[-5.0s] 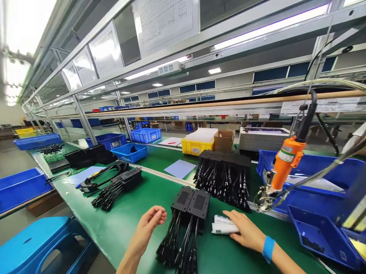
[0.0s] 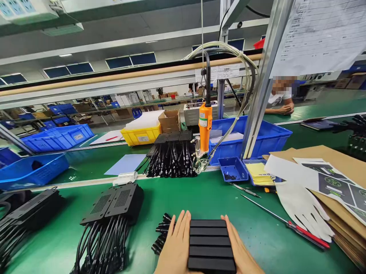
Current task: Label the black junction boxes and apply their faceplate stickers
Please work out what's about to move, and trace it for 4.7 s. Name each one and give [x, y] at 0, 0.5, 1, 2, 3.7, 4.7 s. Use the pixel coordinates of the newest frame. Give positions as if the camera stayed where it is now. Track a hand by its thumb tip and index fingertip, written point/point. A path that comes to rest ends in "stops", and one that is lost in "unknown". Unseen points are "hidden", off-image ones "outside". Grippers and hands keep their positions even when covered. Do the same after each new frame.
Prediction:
black junction box with cables: [211, 263] [213, 261] [222, 260] [179, 219] [182, 230] [179, 220]
black junction box with cables: [210, 251] [212, 250] [221, 251] [187, 216] [192, 227] [189, 221]
black junction box with cables: [209, 241] [211, 240] [220, 240] [194, 214] [199, 224] [197, 224]
black junction box with cables: [208, 231] [210, 231] [220, 231] [200, 211] [207, 222] [214, 224]
black junction box with cables: [208, 224] [208, 222] [218, 223] [205, 210] [213, 219] [236, 221]
left hand: outside/[193, 216] [207, 270]/[194, 216] [213, 242]/[211, 214] [177, 210]/[209, 220] [177, 223]/[201, 226] [183, 215]/[182, 212]
right hand: outside/[225, 217] [218, 269]/[222, 217] [222, 261]/[220, 217] [224, 239]/[210, 215] [218, 244]/[216, 219] [247, 223]/[243, 211]

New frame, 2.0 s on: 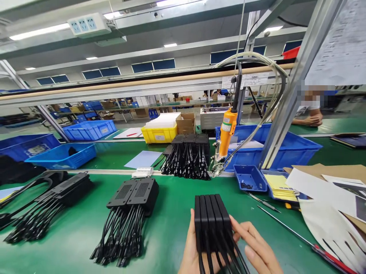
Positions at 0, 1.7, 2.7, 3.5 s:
black junction box with cables: [198, 217] [199, 228] [194, 220] [171, 215]
black junction box with cables: [204, 215] [207, 228] [203, 223] [186, 221]
black junction box with cables: [211, 215] [215, 227] [211, 227] [205, 226]
black junction box with cables: [217, 214] [223, 226] [228, 231] [228, 231]
black junction box with cables: [224, 213] [231, 224] [251, 232] [250, 233]
left hand: [195, 208]/[227, 223] [197, 220]/[217, 229] [199, 215]/[196, 213] [172, 206]/[170, 199]
right hand: [246, 244]/[230, 218] [235, 250]/[233, 225] [265, 236]/[259, 223] [261, 244]/[257, 229]

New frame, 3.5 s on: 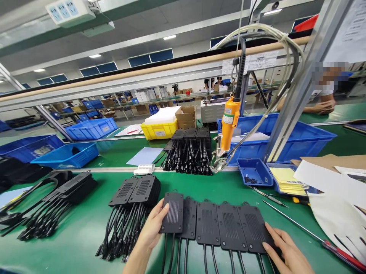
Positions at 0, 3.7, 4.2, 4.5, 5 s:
white barcode label strip: [144, 170] hidden [178, 192] [178, 191] [182, 200]
black junction box with cables: [173, 212] hidden [170, 224] stops
right hand: [266, 240]/[263, 224] [253, 230]/[247, 215] [207, 200]/[205, 195] [202, 199]/[203, 200] [210, 212]/[207, 208]

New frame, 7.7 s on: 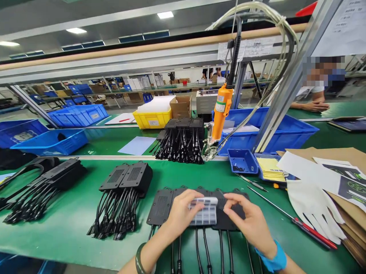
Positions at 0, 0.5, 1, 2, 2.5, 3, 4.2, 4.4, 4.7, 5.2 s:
white barcode label strip: [205, 212] [194, 202] [194, 202] [194, 202] [194, 202] [194, 202] [196, 205] [196, 206] [197, 219] [199, 239]
left hand: [200, 202]/[202, 197] [213, 233]/[215, 220] [233, 261]/[222, 228] [238, 265]/[227, 223] [252, 267]/[243, 225] outside/[246, 226] [190, 214]/[196, 205] [189, 205]/[192, 188] [191, 226]/[195, 200] [193, 238]/[196, 234]
right hand: [227, 206]/[224, 197] [227, 220]/[226, 212] [227, 219]/[226, 214] [251, 211]/[250, 216] [250, 219]/[254, 230] [250, 218]/[254, 229] [248, 216]/[250, 216] [227, 208]/[226, 210] [202, 217]/[200, 206] [203, 233]/[206, 244]

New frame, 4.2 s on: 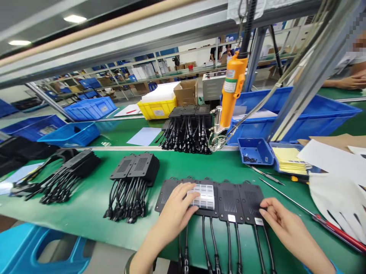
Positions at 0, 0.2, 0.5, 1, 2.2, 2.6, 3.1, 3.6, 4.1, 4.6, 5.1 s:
white barcode label strip: [202, 196] [202, 196] [202, 209] [203, 229] [206, 254] [206, 257] [185, 259] stops
left hand: [196, 205]/[202, 197] [195, 195]/[198, 178] [197, 216]/[200, 192] [198, 230]/[202, 225] [203, 244]/[205, 243] [192, 236]/[201, 219] [193, 243]/[201, 214] [193, 243]/[205, 214] [195, 243]/[207, 216] [194, 242]/[204, 214] [168, 233]/[178, 210]
right hand: [259, 210]/[261, 209] [235, 201]/[235, 203] [208, 208]/[206, 197] [208, 225]/[212, 236] [212, 242]/[208, 241] [211, 215]/[209, 211] [208, 206]/[208, 203] [208, 206]/[209, 204] [209, 207]/[209, 204] [214, 214]/[202, 210] [192, 202]/[193, 208]

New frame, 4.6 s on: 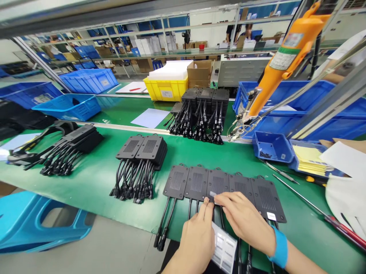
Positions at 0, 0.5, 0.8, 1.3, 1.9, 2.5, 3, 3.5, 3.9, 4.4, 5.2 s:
white barcode label strip: [224, 249] [224, 249] [224, 249] [224, 249] [224, 249] [224, 249] [202, 249] [198, 245] [196, 243] [193, 241] [185, 242]
left hand: [203, 229]/[213, 203] [178, 218]/[187, 196] [180, 223]/[189, 198] [180, 226]/[189, 201] [181, 227]/[194, 199] [180, 222]/[188, 196] [184, 219]/[179, 204] [188, 231]/[174, 203] [183, 226]/[170, 202] [180, 222]/[165, 200] [164, 214]/[168, 198]
right hand: [228, 205]/[215, 199] [204, 191]/[205, 196] [198, 190]/[199, 198] [197, 190]/[199, 198] [198, 191]/[198, 198] [206, 199]/[192, 195] [192, 221]/[191, 221] [189, 219]/[184, 219] [183, 213]/[180, 213] [181, 209]/[180, 217] [174, 190]/[174, 196]

